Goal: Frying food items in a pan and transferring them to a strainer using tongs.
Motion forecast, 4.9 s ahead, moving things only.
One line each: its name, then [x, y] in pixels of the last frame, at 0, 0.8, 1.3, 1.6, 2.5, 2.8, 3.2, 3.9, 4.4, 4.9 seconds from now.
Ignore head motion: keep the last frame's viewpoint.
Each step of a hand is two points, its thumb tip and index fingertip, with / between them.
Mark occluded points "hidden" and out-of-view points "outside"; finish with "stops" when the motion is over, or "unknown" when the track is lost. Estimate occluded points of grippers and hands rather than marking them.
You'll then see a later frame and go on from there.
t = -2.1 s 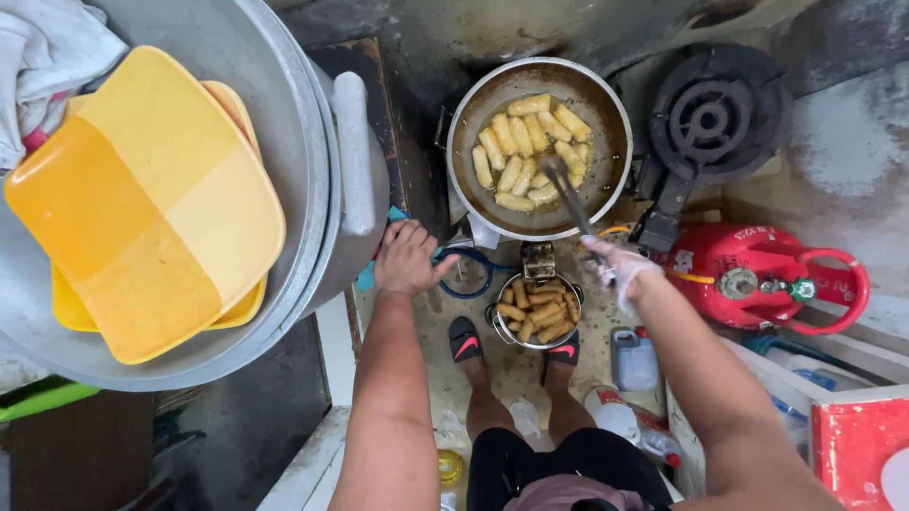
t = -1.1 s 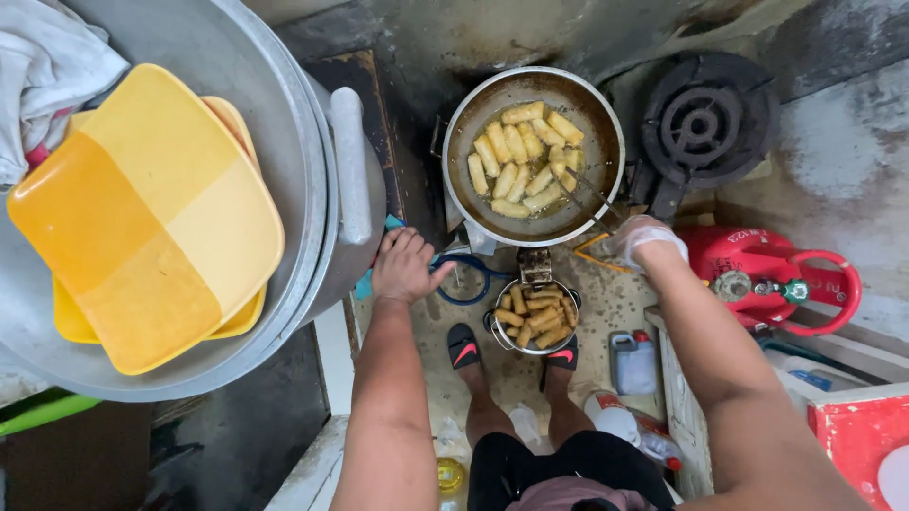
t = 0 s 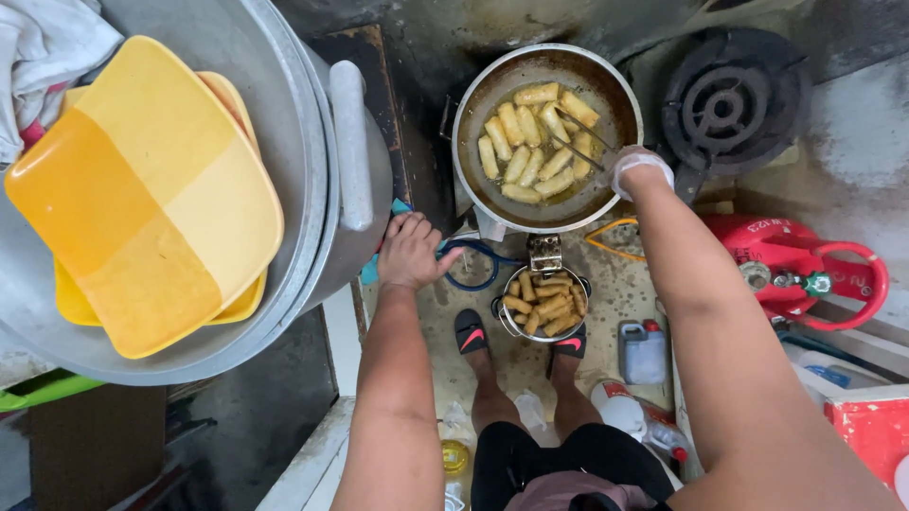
metal tongs: [585, 143] [628, 199] [594, 195] [607, 190] [619, 181] [598, 168] [596, 155] [620, 176] [589, 165] [621, 139]
golden spring roll: [579, 109] [579, 109] [579, 109] [579, 109] [579, 109] [579, 109] [579, 109] [579, 109] [579, 109] [568, 80]
right hand: [617, 170]/[626, 174] [643, 235]/[654, 236] [627, 225]/[639, 226] [637, 228]/[648, 233] [631, 218]/[647, 224] [623, 208]/[635, 212] [630, 180]/[634, 187] [630, 217]/[640, 229] [594, 202]/[604, 214] [642, 176]/[653, 181]

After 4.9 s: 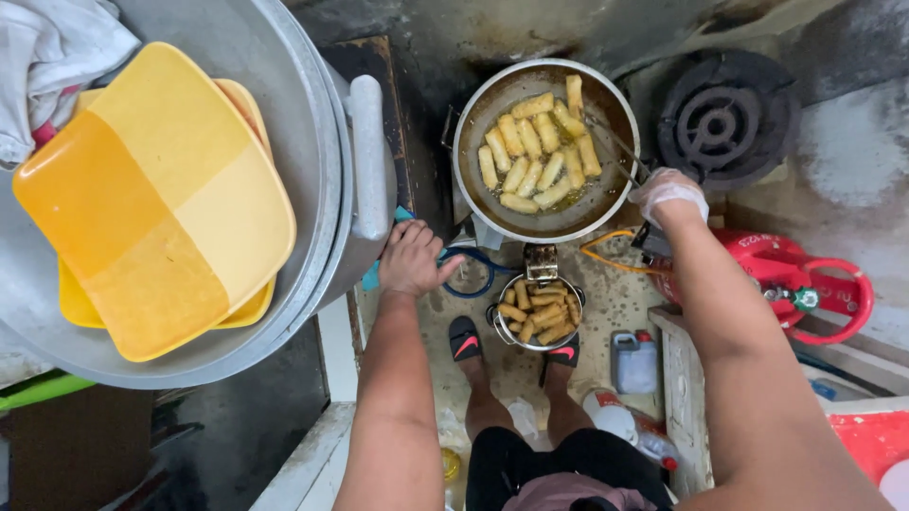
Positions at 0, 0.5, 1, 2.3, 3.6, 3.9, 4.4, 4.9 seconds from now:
metal tongs: [621, 153] [602, 148] [627, 147] [648, 143] [585, 210] [604, 219] [627, 220] [604, 205]
golden spring roll: [574, 95] [568, 98] [580, 117] stops
right hand: [641, 190]/[651, 195] [638, 176]/[644, 179] [670, 161]/[673, 173] [667, 178]/[678, 183] [625, 224]/[627, 225] [660, 253]/[664, 256] [660, 253]/[671, 252] [652, 236]/[655, 239]

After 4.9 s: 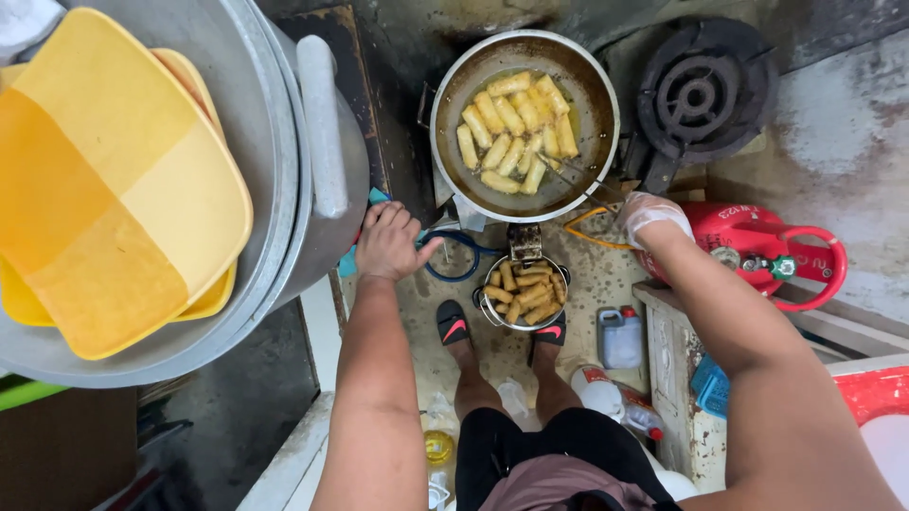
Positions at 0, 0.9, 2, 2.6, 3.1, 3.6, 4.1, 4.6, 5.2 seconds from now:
metal tongs: [582, 182] [567, 194] [603, 189] [563, 191] [551, 190] [547, 184] [532, 188] [532, 170] [543, 196]
right hand: [631, 211]/[634, 214] [581, 227]/[603, 234] [619, 217]/[629, 230] [581, 233]/[592, 236] [566, 236]/[578, 237] [565, 238]/[578, 240] [544, 212]/[550, 225] [543, 193]/[556, 204] [542, 242]/[555, 263]

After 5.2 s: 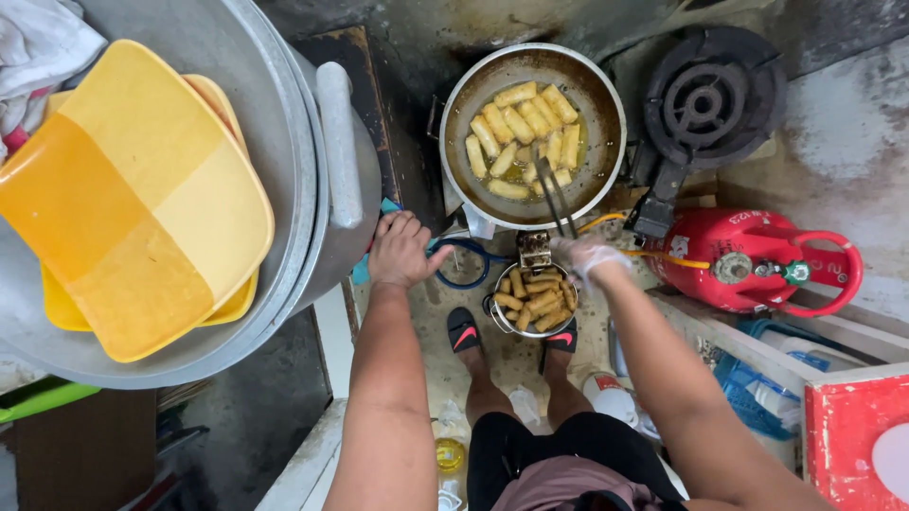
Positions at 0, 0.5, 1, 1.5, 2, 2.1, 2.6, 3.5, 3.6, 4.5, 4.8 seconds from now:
metal tongs: [555, 202] [544, 222] [546, 212] [562, 201] [549, 211] [552, 209] [554, 206] [523, 180] [514, 174] [521, 196] [527, 221]
pale spring roll: [476, 156] [476, 156] [476, 156] [476, 156] [476, 156] [476, 156] [476, 156] [476, 156] [476, 156] [477, 164] [484, 176]
right hand: [555, 246]/[568, 268] [551, 272]/[566, 287] [576, 244]/[586, 252] [602, 256]/[605, 251] [593, 235]/[595, 238] [589, 231]/[592, 236] [599, 214]/[601, 221] [571, 200]/[574, 205] [551, 208]/[559, 213] [553, 256]/[561, 262] [556, 276]/[563, 275]

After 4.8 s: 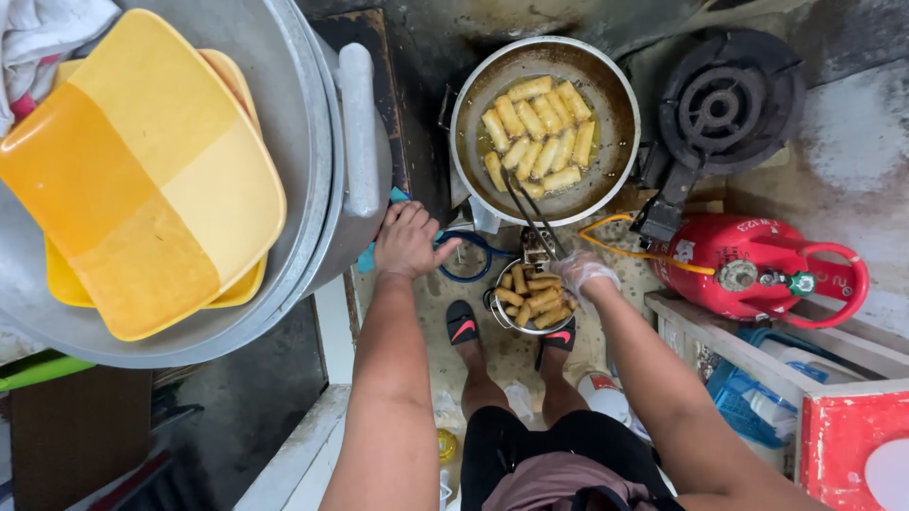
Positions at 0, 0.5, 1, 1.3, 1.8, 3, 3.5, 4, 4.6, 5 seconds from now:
metal tongs: [534, 217] [532, 207] [527, 202] [534, 181] [516, 147] [548, 174] [543, 176] [543, 166] [544, 156] [531, 168]
right hand: [560, 275]/[567, 274] [550, 252]/[561, 255] [548, 243]/[555, 247] [545, 223]/[557, 228] [529, 188]/[544, 187] [583, 225]/[590, 225] [586, 233]/[589, 230] [572, 198]/[577, 206] [587, 205]/[586, 203] [564, 209]/[573, 210]

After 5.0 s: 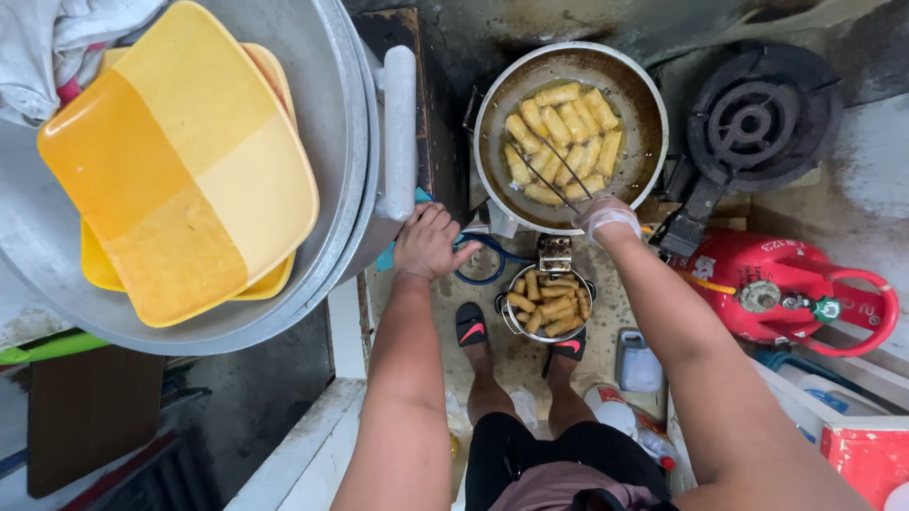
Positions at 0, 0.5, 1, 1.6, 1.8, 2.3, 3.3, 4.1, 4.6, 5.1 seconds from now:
metal tongs: [555, 176] [585, 189] [572, 196] [551, 158] [550, 160] [579, 176] [543, 178] [552, 210] [572, 236] [560, 208]
pale spring roll: [517, 165] [517, 165] [517, 165] [517, 165] [517, 165] [517, 165] [518, 156] [519, 175] [519, 175] [517, 183]
right hand: [586, 219]/[595, 220] [610, 229]/[627, 231] [617, 226]/[620, 233] [586, 191]/[589, 195] [581, 186]/[583, 189] [635, 182]/[634, 192] [579, 206]/[581, 216] [559, 254]/[561, 267] [603, 272]/[610, 289] [609, 254]/[617, 250]

